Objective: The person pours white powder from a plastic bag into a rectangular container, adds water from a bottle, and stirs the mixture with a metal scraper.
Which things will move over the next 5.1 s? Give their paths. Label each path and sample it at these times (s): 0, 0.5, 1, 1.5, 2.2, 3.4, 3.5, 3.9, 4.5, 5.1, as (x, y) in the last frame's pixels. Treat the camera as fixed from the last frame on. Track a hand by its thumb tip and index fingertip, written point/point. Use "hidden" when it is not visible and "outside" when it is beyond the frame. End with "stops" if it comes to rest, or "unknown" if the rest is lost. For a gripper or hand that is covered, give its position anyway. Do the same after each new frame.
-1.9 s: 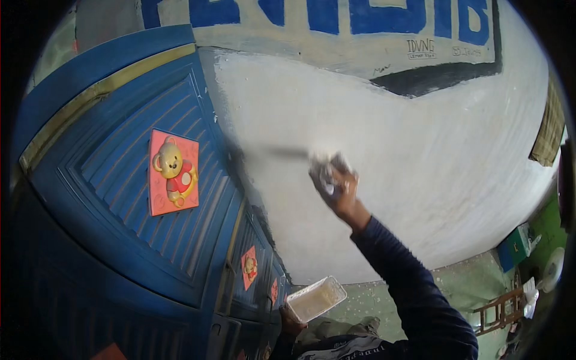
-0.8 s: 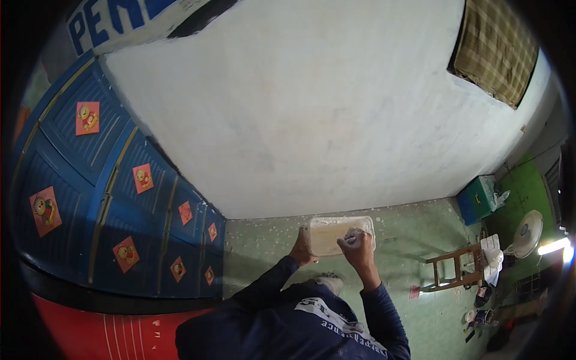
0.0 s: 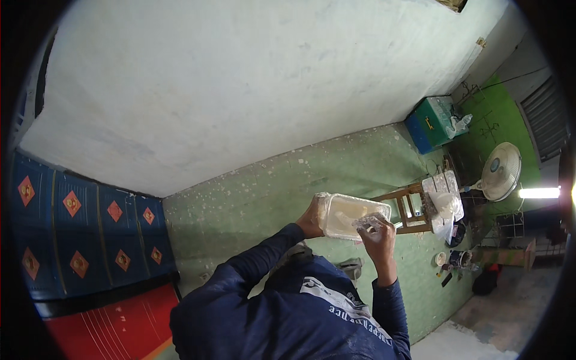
white rectangular plastic container: (355, 218) (419, 234) (446, 217) (460, 218) (459, 187) (442, 186) (442, 186) (446, 187) (461, 185) (461, 185)
metal scraper: (354, 221) (461, 237) (496, 205) (508, 180) (508, 180) (508, 180) (508, 180) (508, 180) hidden hidden
plastic bag of white powder: (447, 204) (447, 204) (447, 204) (447, 204) (447, 204) (448, 220) (445, 220) (455, 220) (457, 223) (435, 220)
left hand: (334, 229)/(333, 200) (414, 241)/(416, 219) (442, 220)/(442, 201) (458, 212)/(452, 207) (453, 197)/(450, 181) (440, 225)/(438, 223) (437, 225)/(434, 222) (445, 229)/(443, 227) (434, 236)/(430, 233) (408, 225)/(408, 225)
right hand: (362, 226)/(364, 218) (442, 246)/(443, 241) (478, 225)/(480, 219) (492, 200)/(491, 193) (484, 176)/(478, 171) (462, 195)/(458, 193) (463, 193)/(458, 191) (459, 183)/(455, 183) (469, 214)/(463, 209) (451, 223)/(447, 213)

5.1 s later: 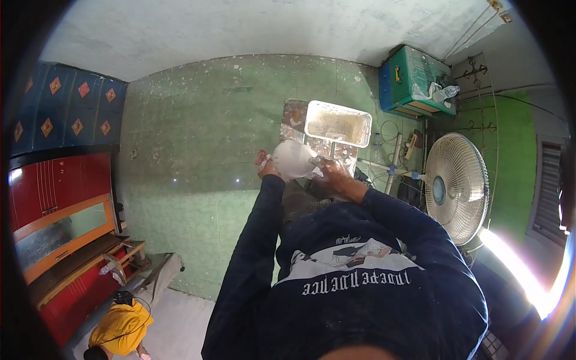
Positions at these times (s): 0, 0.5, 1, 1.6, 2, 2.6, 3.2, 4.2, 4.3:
plastic bag of white powder: (293, 159) (285, 157) (283, 147) (283, 152) (290, 152) (290, 150) (289, 152) (283, 150) (282, 149)
left hand: (269, 152)/(274, 153) (309, 172)/(304, 147) (314, 165)/(310, 146) (314, 171)/(313, 154) (313, 171)/(313, 154) (317, 172)/(316, 155) (320, 168)/(319, 152) (320, 162)/(323, 155) (320, 162)/(323, 155)
right hand: (315, 176)/(312, 157) (319, 164)/(315, 150) (322, 161)/(318, 148) (321, 171)/(324, 169) (322, 178)/(325, 172) (325, 169)/(327, 162) (329, 166)/(329, 147) (328, 161)/(327, 151) (327, 157)/(326, 150)

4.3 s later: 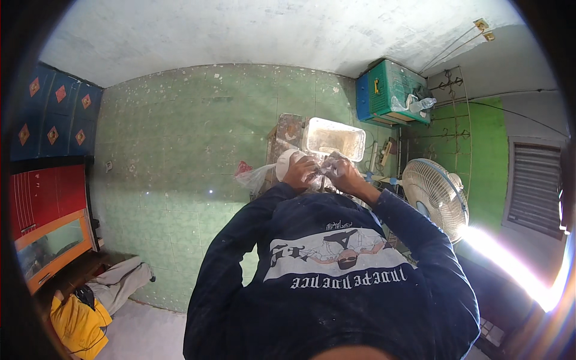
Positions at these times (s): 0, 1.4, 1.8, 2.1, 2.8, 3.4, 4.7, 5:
plastic bag of white powder: (295, 167) (298, 170) (300, 169) (299, 169) (299, 168) (297, 168) (297, 168) (295, 152)
left hand: (315, 175)/(318, 168) (307, 179)/(310, 173) (310, 176)/(313, 171) (311, 173)/(315, 169) (312, 175)/(316, 172) (308, 176)/(312, 168) (303, 171)/(307, 167) (315, 165)/(320, 157)
right hand: (325, 171)/(324, 165) (347, 177)/(348, 174) (328, 177)/(332, 166) (322, 174)/(323, 165) (329, 170)/(326, 169) (350, 147)/(376, 129) (319, 185)/(318, 164) (308, 178)/(313, 157)

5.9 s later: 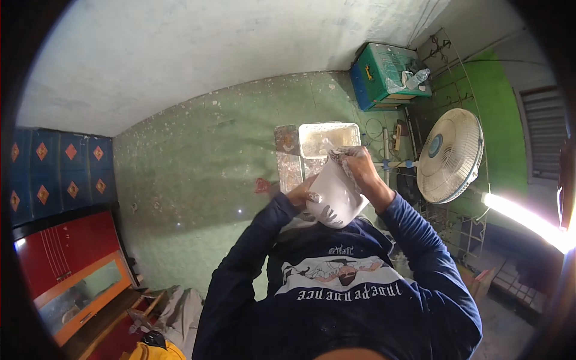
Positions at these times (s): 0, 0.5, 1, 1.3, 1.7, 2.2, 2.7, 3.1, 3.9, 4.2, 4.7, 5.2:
plastic bag of white powder: (334, 195) (346, 182) (347, 181) (350, 183) (349, 181) (350, 179) (351, 179) (354, 181) (353, 183) stops
left hand: (321, 201)/(334, 174) (325, 177)/(343, 175) (325, 177)/(347, 177) (331, 181)/(346, 181) (337, 179)/(353, 180) (340, 173)/(356, 173) (342, 169)/(356, 168) (346, 170)/(359, 170) (345, 173)/(358, 172) (344, 173)/(358, 172) (340, 170)/(358, 173) (341, 169)/(357, 171)
right hand: (337, 153)/(334, 161) (329, 141)/(332, 149) (321, 149)/(330, 156) (327, 151)/(336, 156) (323, 154)/(339, 160) (328, 164)/(341, 164) (328, 164)/(339, 161) (332, 161)/(342, 159) (330, 161)/(343, 158) (332, 161)/(345, 158) (334, 163)/(338, 165) (334, 157)/(332, 161)

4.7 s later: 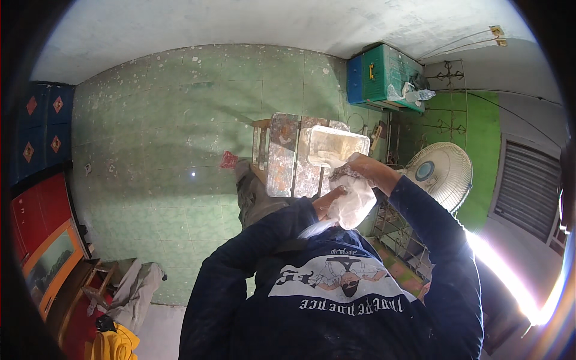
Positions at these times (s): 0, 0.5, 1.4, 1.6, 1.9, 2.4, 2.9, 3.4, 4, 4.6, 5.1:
right hand: (337, 173)/(338, 174) (342, 169)/(336, 171) (345, 185)/(336, 177) (346, 188)/(338, 181) (345, 184)/(338, 177) (347, 182)/(339, 173) (347, 171)/(339, 166) (344, 167)/(335, 159) (340, 158)/(329, 159) (341, 179)/(335, 179) (345, 182)/(338, 176)

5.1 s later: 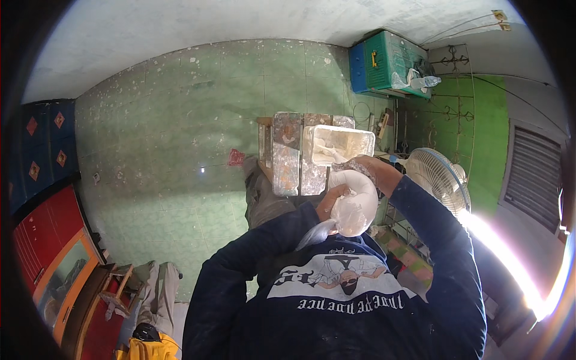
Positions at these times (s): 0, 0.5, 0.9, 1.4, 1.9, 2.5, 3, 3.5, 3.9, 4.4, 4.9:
left hand: (348, 187)/(362, 189) (346, 184)/(364, 187) (346, 182)/(362, 186) (347, 183)/(361, 186) (339, 175)/(358, 181) (339, 181)/(354, 183) (340, 184)/(350, 187) (341, 188)/(351, 189) (341, 188)/(350, 190) (342, 204)/(346, 197) (343, 207)/(350, 197)
right hand: (351, 180)/(343, 174) (353, 179)/(341, 171) (350, 179)/(340, 174) (343, 176)/(332, 170) (340, 182)/(335, 179) (337, 172)/(339, 172) (337, 174)/(342, 171) (334, 164)/(337, 169) (336, 161)/(340, 166) (339, 157)/(343, 163) (341, 155)/(345, 160)

